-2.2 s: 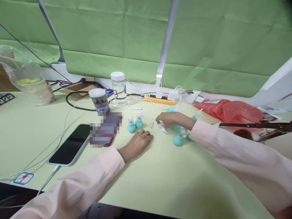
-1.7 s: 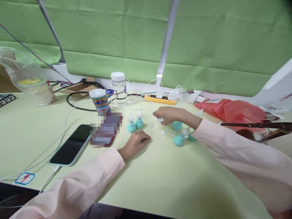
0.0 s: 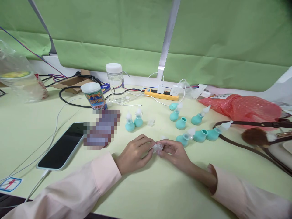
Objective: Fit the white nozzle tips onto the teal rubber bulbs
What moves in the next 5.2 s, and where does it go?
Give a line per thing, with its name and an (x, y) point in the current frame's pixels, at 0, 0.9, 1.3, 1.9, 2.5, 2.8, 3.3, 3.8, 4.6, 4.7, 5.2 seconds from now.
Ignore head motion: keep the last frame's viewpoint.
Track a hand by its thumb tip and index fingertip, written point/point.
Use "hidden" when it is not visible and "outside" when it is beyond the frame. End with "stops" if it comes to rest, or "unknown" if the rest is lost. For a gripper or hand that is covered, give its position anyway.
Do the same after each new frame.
clear plastic connector: (157, 147) (155, 150) (156, 150) (153, 148) (153, 152) (152, 148) (148, 146) (148, 139) (161, 144) (161, 146) (157, 149)
teal rubber bulb: (181, 124) (181, 124) (181, 124) (181, 124) (181, 124) (181, 124) (180, 126) (154, 150) (148, 148) (147, 150) (145, 152)
teal bulb with white nozzle: (183, 139) (183, 139) (183, 139) (183, 139) (161, 117) (158, 118) stops
left hand: (153, 151)/(159, 148) (154, 154)/(158, 146) (153, 155)/(158, 146) (151, 152)/(154, 146) (151, 156)/(155, 149) (151, 153)/(156, 145) (154, 149)/(151, 144) (152, 143)/(148, 138) (153, 153)/(157, 146) (153, 154)/(155, 148) (157, 155)/(151, 154)
right hand: (157, 153)/(155, 146) (157, 154)/(155, 147) (157, 155)/(155, 149) (188, 134)/(188, 124) (164, 112)/(165, 112) (170, 111)/(172, 106) (180, 124)/(184, 123) (155, 153)/(154, 148) (167, 148)/(162, 145) (167, 150)/(161, 146) (161, 152)/(157, 149)

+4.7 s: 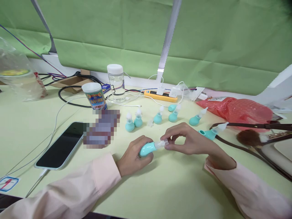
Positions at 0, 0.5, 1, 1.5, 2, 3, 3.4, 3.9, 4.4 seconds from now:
clear plastic connector: (161, 145) (157, 148) (156, 148) (155, 147) (152, 142) (155, 148) (155, 150) (154, 147) (147, 128)
white nozzle tip: hidden hidden hidden hidden (162, 138) (162, 146) (161, 148) (160, 146) (150, 122)
teal rubber bulb: (147, 149) (145, 151) (145, 152) (145, 150) (142, 147) (144, 152) (145, 153) (143, 151) (144, 135)
left hand: (153, 153)/(155, 147) (156, 154)/(151, 153) (154, 154)/(150, 152) (155, 153)/(152, 150) (151, 148)/(149, 149) (155, 152)/(153, 151) (155, 154)/(154, 153) (154, 153)/(153, 149) (144, 144)/(139, 132)
right hand: (167, 148)/(161, 145) (161, 150)/(156, 148) (159, 153)/(153, 150) (156, 151)/(152, 150) (164, 136)/(162, 133) (165, 150)/(158, 148) (164, 152)/(157, 151) (163, 149)/(155, 146) (148, 121)/(148, 125)

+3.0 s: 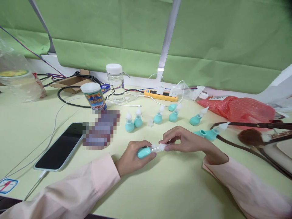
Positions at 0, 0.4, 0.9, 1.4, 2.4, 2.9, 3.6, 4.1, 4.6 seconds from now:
clear plastic connector: (155, 149) (155, 151) (154, 148) (147, 128) (145, 120) stops
white nozzle tip: (162, 147) (161, 149) (160, 146) (149, 123) (148, 117) stops
teal rubber bulb: (144, 153) (145, 154) (143, 152) (144, 136) (137, 130) (137, 130) (137, 130) (137, 130) (138, 127)
teal bulb with white nozzle: (158, 118) (158, 118) (158, 118) (158, 118) (158, 118) (158, 118) (166, 126) (169, 129) (172, 124)
teal bulb with white nozzle: (138, 121) (138, 121) (138, 121) (138, 121) (138, 121) (138, 121) (141, 124) (152, 129) (153, 128)
left hand: (155, 153)/(154, 152) (155, 155)/(154, 154) (154, 154)/(154, 150) (144, 144)/(139, 133) (150, 155)/(154, 151) (150, 154)/(151, 148) (150, 154)/(151, 148) (150, 154)/(155, 143) (151, 153)/(154, 135)
right hand: (166, 151)/(159, 149) (164, 153)/(157, 151) (163, 150)/(155, 147) (148, 121)/(148, 126) (150, 119)/(144, 115) (140, 116)/(136, 113) (151, 128)/(146, 129) (160, 150)/(154, 149) (167, 145)/(163, 132)

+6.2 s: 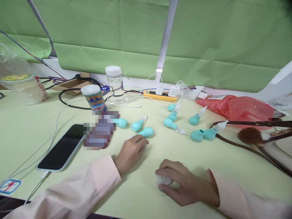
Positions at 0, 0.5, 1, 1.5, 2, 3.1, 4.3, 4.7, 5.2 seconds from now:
teal bulb with white nozzle: (121, 123) (121, 123) (119, 120) (132, 116) stops
clear plastic connector: (163, 179) (169, 148) (165, 168) (164, 168) (167, 162) (162, 149) (160, 152) (161, 151) (159, 155)
left hand: (144, 144)/(148, 145) (155, 152)/(152, 148) (130, 127)/(138, 124) (132, 129)/(142, 126) (145, 135)/(144, 136) (161, 160)/(161, 160) (157, 151)/(157, 151) (155, 157)/(159, 151) (155, 159)/(158, 152)
right hand: (164, 183)/(158, 175) (166, 152)/(164, 147) (162, 172)/(158, 165) (161, 172)/(158, 165) (164, 165)/(164, 159) (164, 149)/(161, 140) (160, 157)/(162, 151) (160, 157)/(164, 150) (158, 160)/(160, 152)

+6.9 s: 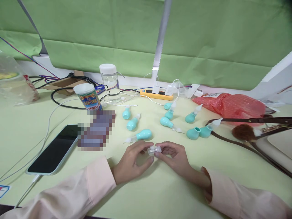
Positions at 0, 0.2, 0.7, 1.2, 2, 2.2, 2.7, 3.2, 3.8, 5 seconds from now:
clear plastic connector: (155, 150) (154, 149) (153, 154) (153, 154) (150, 148) (147, 148) (148, 146) (151, 148) (152, 147) (154, 157)
teal rubber bulb: (193, 133) (193, 133) (193, 133) (193, 133) (193, 133) (193, 133) (194, 133) (163, 144) (165, 149) (166, 156)
left hand: (152, 156)/(155, 147) (152, 148)/(154, 147) (155, 156)/(153, 151) (154, 155)/(154, 149) (151, 148)/(153, 144) (149, 145)/(153, 145) (152, 147)/(150, 145) (154, 153)/(151, 145) (152, 150)/(152, 146) (152, 162)/(157, 158)
right hand: (155, 154)/(155, 149) (156, 154)/(154, 148) (155, 158)/(153, 152) (156, 157)/(154, 152) (173, 165)/(174, 159) (182, 162)/(179, 150) (197, 135)/(197, 132) (165, 147)/(162, 140) (166, 153)/(158, 147) (164, 159)/(161, 159)

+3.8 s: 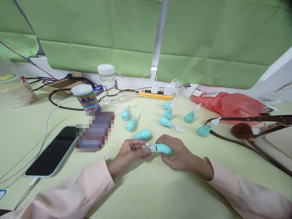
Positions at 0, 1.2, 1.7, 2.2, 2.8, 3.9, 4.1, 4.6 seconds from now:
clear plastic connector: (151, 148) (153, 158) (156, 164) (156, 168) (147, 154) (150, 159) (151, 159) (151, 163)
white nozzle tip: (171, 162) (171, 162) (171, 162) (171, 162) (171, 162) (157, 155) (158, 156) (158, 161)
teal rubber bulb: (164, 149) (165, 156) (167, 161) (168, 164) (138, 158) (141, 163) (143, 163) (145, 167)
left hand: (151, 150)/(151, 146) (151, 163)/(156, 159) (150, 170)/(158, 169) (152, 174)/(163, 169) (152, 160)/(153, 151) (156, 165)/(160, 161) (155, 166)/(159, 154) (154, 168)/(157, 156)
right hand: (165, 153)/(157, 147) (163, 160)/(160, 159) (168, 171)/(163, 167) (167, 181)/(164, 170) (168, 162)/(168, 152) (162, 156)/(156, 153) (163, 158)/(157, 158) (163, 163)/(158, 166)

